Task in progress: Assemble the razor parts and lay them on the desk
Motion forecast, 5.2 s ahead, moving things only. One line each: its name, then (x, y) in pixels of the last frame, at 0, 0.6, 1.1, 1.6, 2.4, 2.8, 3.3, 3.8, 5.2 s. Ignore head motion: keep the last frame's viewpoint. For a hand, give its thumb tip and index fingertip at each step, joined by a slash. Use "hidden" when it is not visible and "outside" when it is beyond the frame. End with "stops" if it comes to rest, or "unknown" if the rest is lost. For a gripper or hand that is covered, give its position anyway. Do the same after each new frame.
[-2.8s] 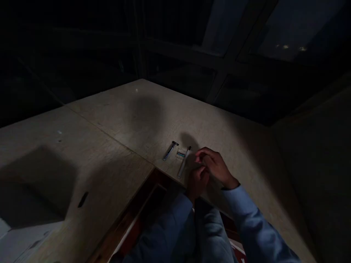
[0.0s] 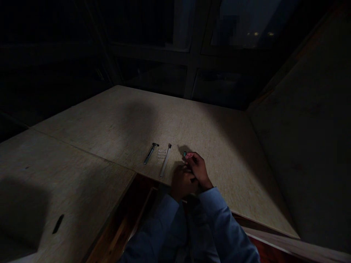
black and silver razor handle: (149, 153) (149, 153) (149, 153) (151, 152) (150, 154) (150, 154) (148, 152) (183, 155) (204, 163)
black and teal razor cartridge: (185, 155) (186, 156) (180, 158) (160, 152) stops
black and teal razor cartridge: (155, 145) (155, 145) (155, 145) (155, 145) (156, 145) (156, 145) (155, 143) (183, 140) (210, 155)
left hand: (196, 178)/(196, 181) (195, 176)/(195, 181) (175, 181)/(178, 182) (146, 155)/(146, 153) (149, 157)/(149, 155) (150, 157)/(149, 155) (144, 155)/(145, 154) (185, 159)/(183, 156) (207, 153)/(209, 160)
right hand: (186, 156)/(186, 157) (187, 158)/(186, 154) (181, 161)/(179, 159) (164, 152)/(158, 153) (163, 155)/(157, 155) (163, 156)/(157, 156) (168, 152)/(164, 152) (198, 156)/(193, 155) (214, 158)/(212, 152)

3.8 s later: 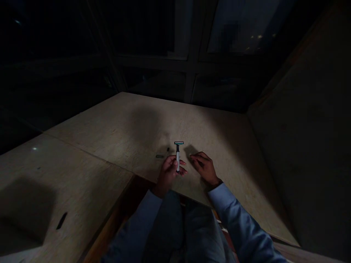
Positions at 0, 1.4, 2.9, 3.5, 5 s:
black and silver razor handle: (178, 158) (200, 166) (201, 168) (200, 165) (204, 168)
black and teal razor cartridge: (179, 143) (207, 158) (209, 162) (216, 159) (219, 157)
white toothbrush with dark bristles: (167, 153) (167, 153) (167, 153) (167, 153) (169, 161)
left hand: (178, 161)/(179, 159) (202, 156)/(204, 163) (205, 160)/(206, 169) (203, 158)/(203, 164) (168, 165)/(163, 162)
right hand: (193, 159)/(188, 158) (208, 161)/(207, 155) (211, 166)/(208, 158) (219, 164)/(214, 155) (223, 160)/(215, 153)

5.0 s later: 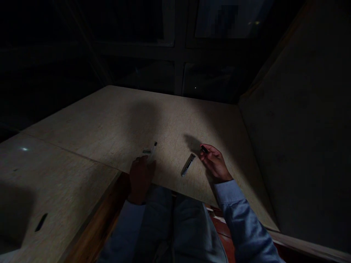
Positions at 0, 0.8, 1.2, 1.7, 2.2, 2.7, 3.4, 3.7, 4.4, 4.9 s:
white toothbrush with dark bristles: (151, 157) (171, 157) (184, 147) (195, 152) (199, 155) (197, 153) (197, 153) (199, 156) (201, 157) (197, 153)
left hand: (155, 161)/(150, 158) (172, 163)/(170, 156) (183, 146)/(185, 157) (193, 157)/(193, 166) (196, 161)/(194, 170) (194, 158)/(193, 167) (194, 158)/(193, 167) (196, 161)/(193, 171) (196, 162)/(194, 172) (193, 157)/(192, 167)

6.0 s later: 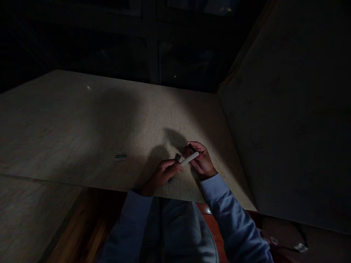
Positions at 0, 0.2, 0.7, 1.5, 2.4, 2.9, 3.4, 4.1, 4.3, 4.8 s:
black and teal razor cartridge: (191, 148) (190, 148) (191, 149) (177, 153) (174, 154) (175, 155) (177, 156) (173, 151) (174, 155) (175, 158)
white toothbrush with dark bristles: (185, 161) (183, 159) (185, 162) (164, 151) (164, 151) (168, 151) (181, 151) (192, 146) (186, 150) (191, 152)
left hand: (180, 164)/(180, 172) (178, 162)/(179, 170) (181, 165)/(180, 173) (174, 156)/(172, 158) (172, 154)/(173, 159) (174, 154)/(171, 161) (176, 159)/(176, 162) (171, 151)/(173, 153) (172, 152)/(175, 157) (171, 159)/(176, 158)
right hand: (198, 156)/(188, 145) (198, 156)/(188, 145) (197, 157)/(186, 147) (173, 160)/(175, 149) (171, 163)/(172, 151) (178, 154)/(175, 148) (183, 152)/(180, 152) (184, 149)/(184, 148) (176, 156)/(177, 153) (180, 155)/(177, 154)

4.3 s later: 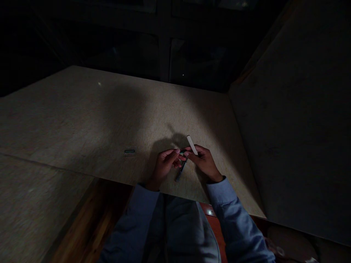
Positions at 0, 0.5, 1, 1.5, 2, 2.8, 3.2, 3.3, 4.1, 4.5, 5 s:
black and teal razor cartridge: (182, 153) (183, 156) (182, 156) (181, 159) (180, 156) (179, 156) (175, 155) (175, 155) (177, 161) stops
white toothbrush with dark bristles: (194, 149) (200, 151) (199, 152) (197, 157) (200, 158) (197, 162) (209, 151) (207, 148) (177, 189) (185, 180) (183, 180)
left hand: (181, 150)/(182, 155) (179, 157)/(184, 156) (176, 159)/(187, 156) (176, 161)/(186, 161) (176, 151)/(183, 159) (176, 151)/(182, 159) (172, 154)/(182, 153) (171, 154)/(181, 153) (168, 159)/(180, 159) (167, 162)/(179, 160) (168, 163)/(180, 162)
right hand: (185, 154)/(185, 151) (188, 153)/(185, 153) (187, 156)/(183, 155) (186, 159)/(181, 159) (183, 161)/(178, 154) (183, 161)/(178, 154) (200, 152)/(192, 148) (205, 150)/(193, 148) (175, 174)/(165, 187) (185, 170)/(179, 179) (183, 171)/(177, 181)

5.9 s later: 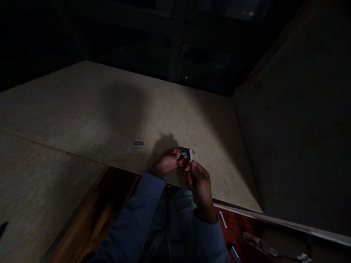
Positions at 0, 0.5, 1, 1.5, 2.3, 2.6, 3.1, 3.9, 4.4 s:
white toothbrush with dark bristles: (192, 171) (193, 171) (190, 171) (186, 169) (188, 169) (195, 168) (195, 169) (195, 170) (204, 168)
right hand: (193, 161)/(186, 171) (194, 162)/(186, 170) (191, 162)/(183, 171) (187, 164)/(181, 173) (188, 164)/(181, 173) (195, 162)/(186, 169) (196, 162)/(187, 169) (195, 162)/(186, 169) (206, 162)/(195, 167)

